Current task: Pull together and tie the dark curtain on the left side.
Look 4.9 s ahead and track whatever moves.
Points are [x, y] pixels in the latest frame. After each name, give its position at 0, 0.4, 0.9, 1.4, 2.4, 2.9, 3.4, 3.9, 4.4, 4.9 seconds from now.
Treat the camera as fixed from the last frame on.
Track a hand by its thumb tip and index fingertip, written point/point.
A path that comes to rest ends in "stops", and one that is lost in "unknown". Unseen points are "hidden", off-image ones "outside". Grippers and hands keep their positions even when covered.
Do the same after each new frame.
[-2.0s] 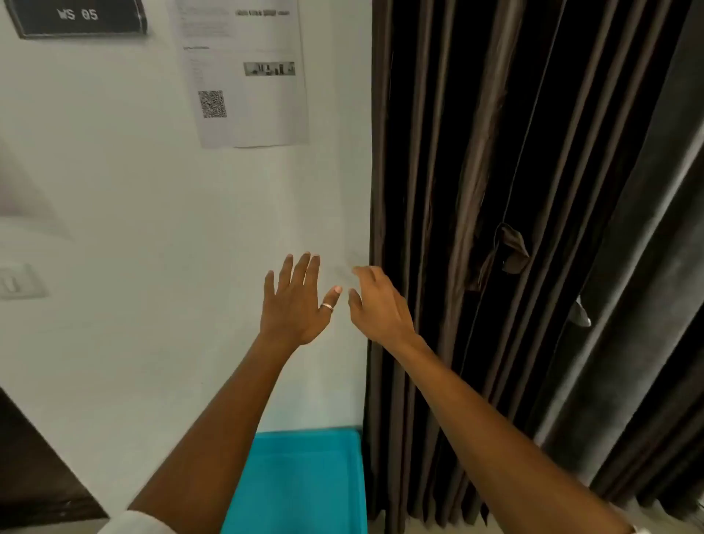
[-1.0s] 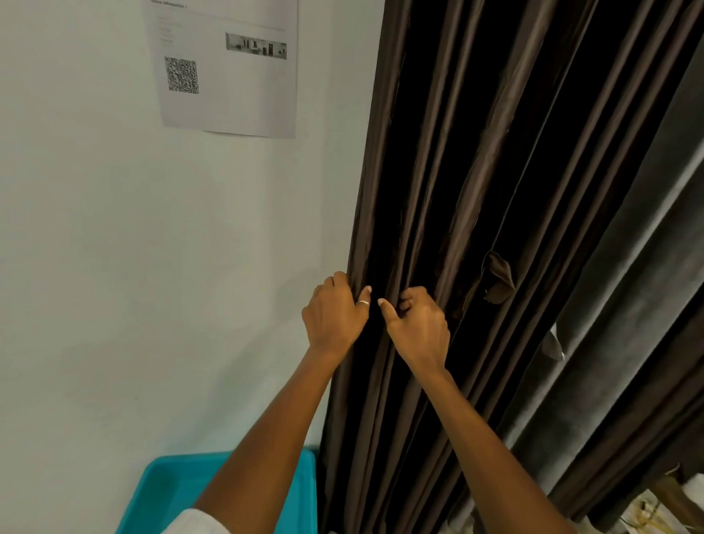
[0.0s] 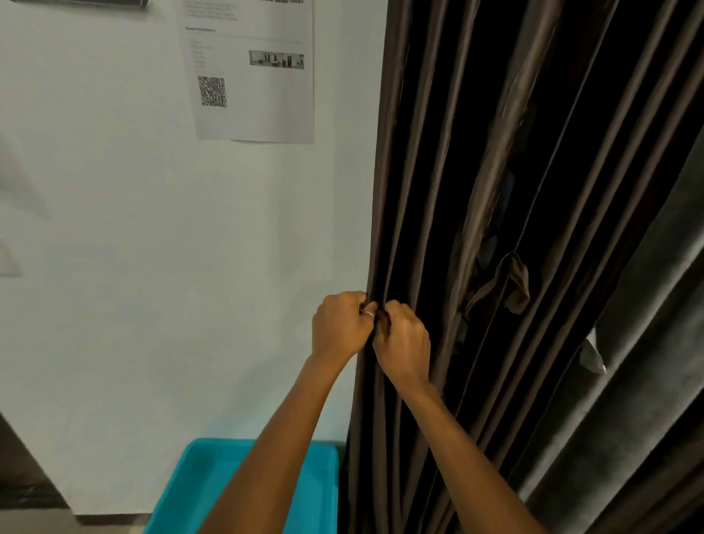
left hand: [371, 302]/[363, 323] [371, 304]/[364, 324] [367, 289]/[364, 309] [318, 287]/[316, 305] [369, 294]/[370, 316] [381, 286]/[374, 312] [363, 283]/[356, 312] [375, 292]/[368, 322] [407, 303]/[404, 333] [432, 290]/[411, 322]
right hand: [385, 315]/[385, 323] [380, 319]/[379, 321] [377, 318]/[376, 328] [474, 289]/[476, 296] [381, 312]/[377, 321] [382, 315]/[375, 325] [486, 292]/[495, 289] [461, 317]/[461, 320] [422, 319]/[418, 324] [417, 316]/[414, 330]

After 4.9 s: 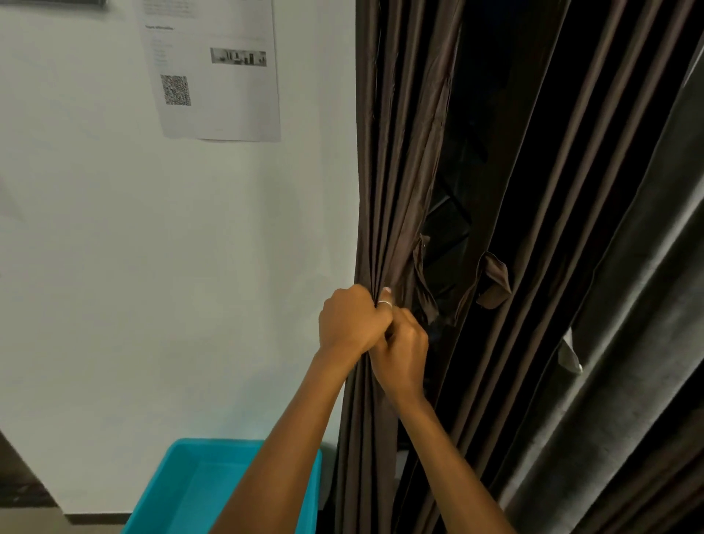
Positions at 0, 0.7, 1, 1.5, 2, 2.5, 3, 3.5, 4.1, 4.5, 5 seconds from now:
dark brown curtain panel: [385, 259] [390, 224] [387, 229] [409, 232] [395, 230] [386, 224] [394, 220] [399, 220] [393, 215] [388, 213] [390, 207]
brown fabric curtain tieback: [425, 281] hidden hidden hidden hidden hidden hidden hidden hidden [413, 244] [381, 218]
left hand: [392, 288]/[370, 320] [369, 275]/[370, 258] [370, 236]/[345, 212] [392, 243]/[388, 234] [389, 242]/[387, 254] [390, 235]/[392, 245] [387, 236]/[381, 239] [392, 235]/[386, 224] [385, 234]/[372, 223] [369, 234]/[377, 230] [387, 221]/[370, 251]
right hand: [377, 315]/[374, 329] [391, 254]/[382, 258] [391, 257]/[386, 244] [418, 255]/[413, 243] [388, 269]/[426, 231] [377, 282]/[409, 232] [399, 252]/[397, 229] [400, 252]/[392, 242] [424, 234]/[415, 228] [418, 239]/[398, 234] [392, 228]/[390, 219]

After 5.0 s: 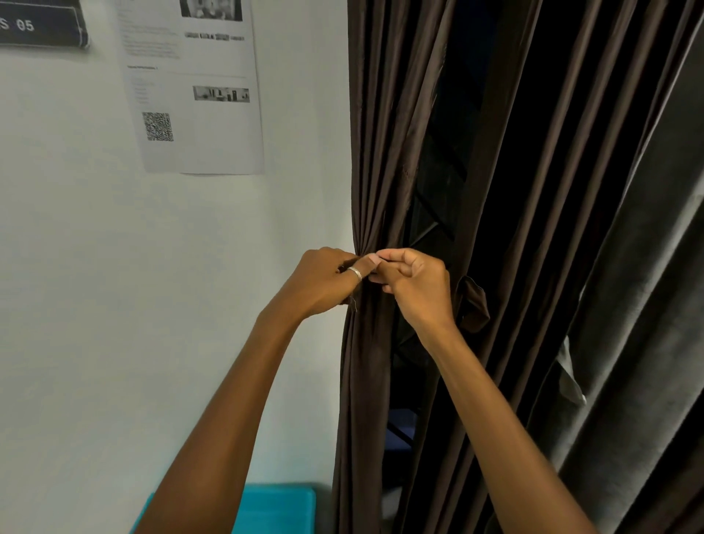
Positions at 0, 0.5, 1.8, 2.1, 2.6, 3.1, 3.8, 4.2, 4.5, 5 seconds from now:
dark brown curtain panel: [376, 240] [377, 237] [361, 226] [362, 219] [362, 225] [361, 220] [366, 231] [377, 238] [374, 236] [382, 244]
brown fabric curtain tieback: [363, 261] [365, 262] [363, 258] [361, 261] [363, 262] [375, 260] [380, 280] stops
left hand: [373, 254]/[357, 285] [365, 256]/[364, 281] [354, 262]/[363, 248] [353, 271]/[359, 240] [340, 286]/[358, 269] [379, 265]/[362, 289] [372, 265]/[356, 284] [379, 264]/[368, 289] [370, 267]/[371, 260] [349, 276]/[344, 281]
right hand: [378, 261]/[376, 251] [346, 291]/[366, 272] [375, 263]/[371, 257] [368, 252]/[364, 254] [361, 246]/[364, 261] [375, 231]/[365, 258] [356, 288]/[375, 263] [377, 287]/[389, 260] [384, 285]/[395, 262] [407, 283]/[411, 269]

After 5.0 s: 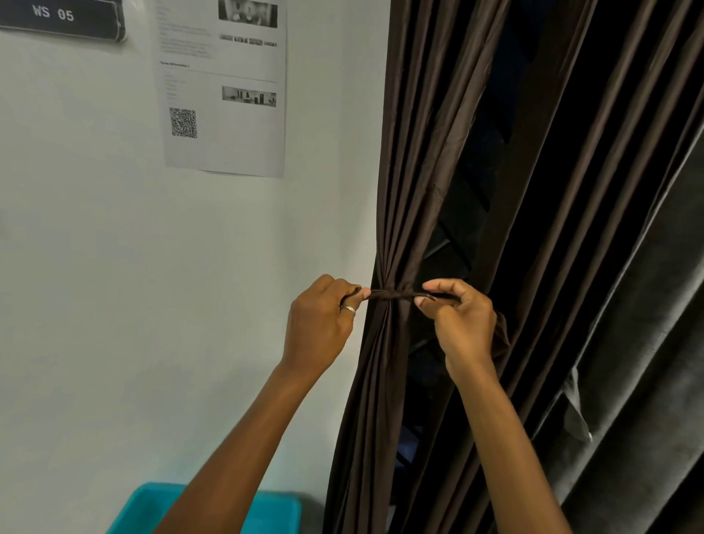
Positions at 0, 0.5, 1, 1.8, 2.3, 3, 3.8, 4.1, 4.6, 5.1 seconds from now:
dark brown curtain panel: [398, 259] [388, 259] [380, 260] [389, 274] [403, 263] stops
dark brown curtain panel: [559, 259] [559, 259] [559, 259] [559, 259] [558, 305] [558, 283] [554, 291] [546, 292] [534, 292] [505, 289]
brown fabric curtain tieback: [393, 294] [378, 295] [369, 297] [382, 300] [394, 283] stops
left hand: [362, 288]/[355, 293] [356, 295]/[351, 299] [351, 297]/[358, 286] [364, 311]/[362, 300] [411, 337]/[387, 320] [474, 338]/[479, 328] [484, 296]/[474, 332] [466, 301]/[457, 313] [451, 303]/[445, 319] [406, 290]/[391, 289]
right hand: [419, 300]/[424, 286] [396, 313]/[395, 294] [391, 325]/[386, 297] [400, 328]/[400, 304] [499, 316]/[498, 299] [463, 319]/[462, 308] [469, 323]/[484, 317] [464, 330]/[474, 319] [523, 313]/[560, 304] [563, 325]/[566, 333]

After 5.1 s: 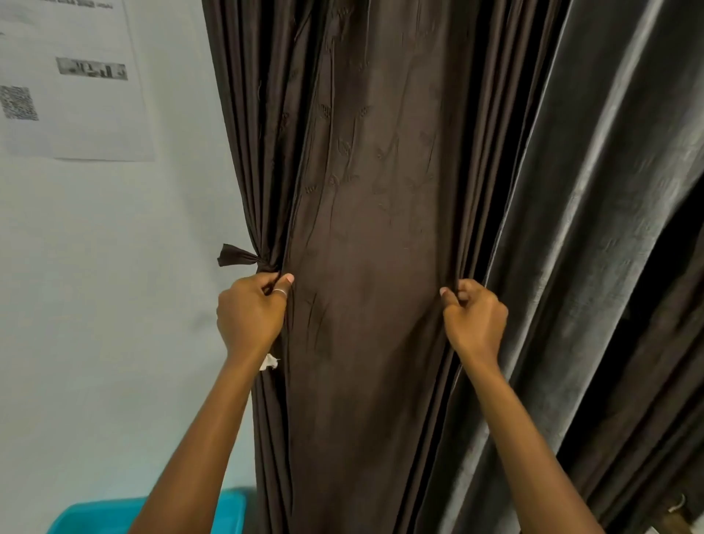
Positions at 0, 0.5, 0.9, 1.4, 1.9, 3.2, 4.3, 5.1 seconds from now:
dark brown curtain panel: [385, 259] [421, 258] [424, 260] [421, 252] [407, 247] [431, 269] [420, 273] [445, 276]
left hand: [285, 269]/[276, 270] [353, 293]/[356, 298] [360, 288]/[362, 300] [347, 284]/[338, 315] [320, 276]/[309, 308] [383, 279]/[360, 322] [353, 280]/[332, 316] [381, 289]/[372, 325]
right hand: [447, 289]/[451, 296] [367, 305]/[363, 290] [356, 312]/[352, 306] [381, 310]/[381, 297] [459, 278]/[464, 277] [362, 311]/[358, 317] [464, 284]/[479, 276] [393, 308]/[390, 297]

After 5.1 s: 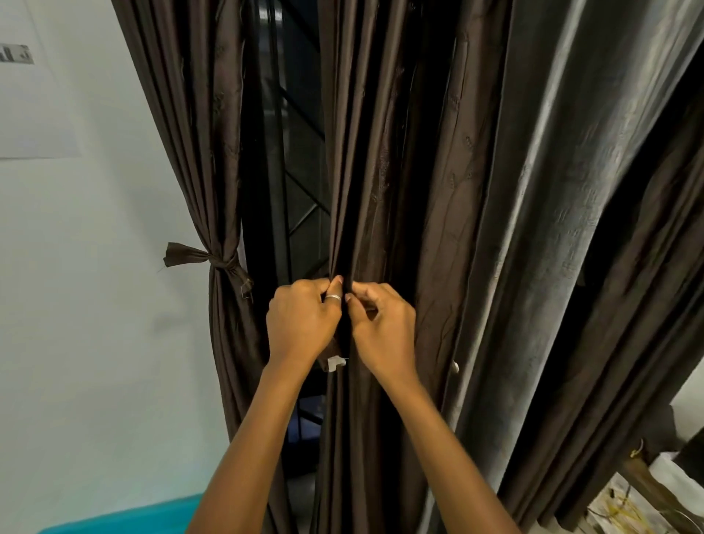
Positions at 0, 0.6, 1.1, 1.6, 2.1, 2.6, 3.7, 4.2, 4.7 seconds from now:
dark brown curtain panel: [398, 259] [411, 259] [398, 258] [392, 256] [400, 256] [383, 261] [364, 251] [367, 246] [353, 245]
left hand: [338, 277]/[330, 315] [362, 266]/[340, 315] [340, 266]/[334, 302] [329, 266]/[319, 305] [317, 262]/[304, 302] [339, 268]/[324, 307] [343, 265]/[330, 304] [337, 276]/[320, 309] [320, 267]/[293, 307]
right hand: [353, 296]/[349, 284] [352, 301]/[342, 312] [352, 305]/[345, 293] [443, 271]/[471, 254] [478, 265]/[483, 269] [408, 283]/[410, 299] [349, 301]/[344, 265] [377, 259]/[371, 252] [369, 268]/[369, 256]

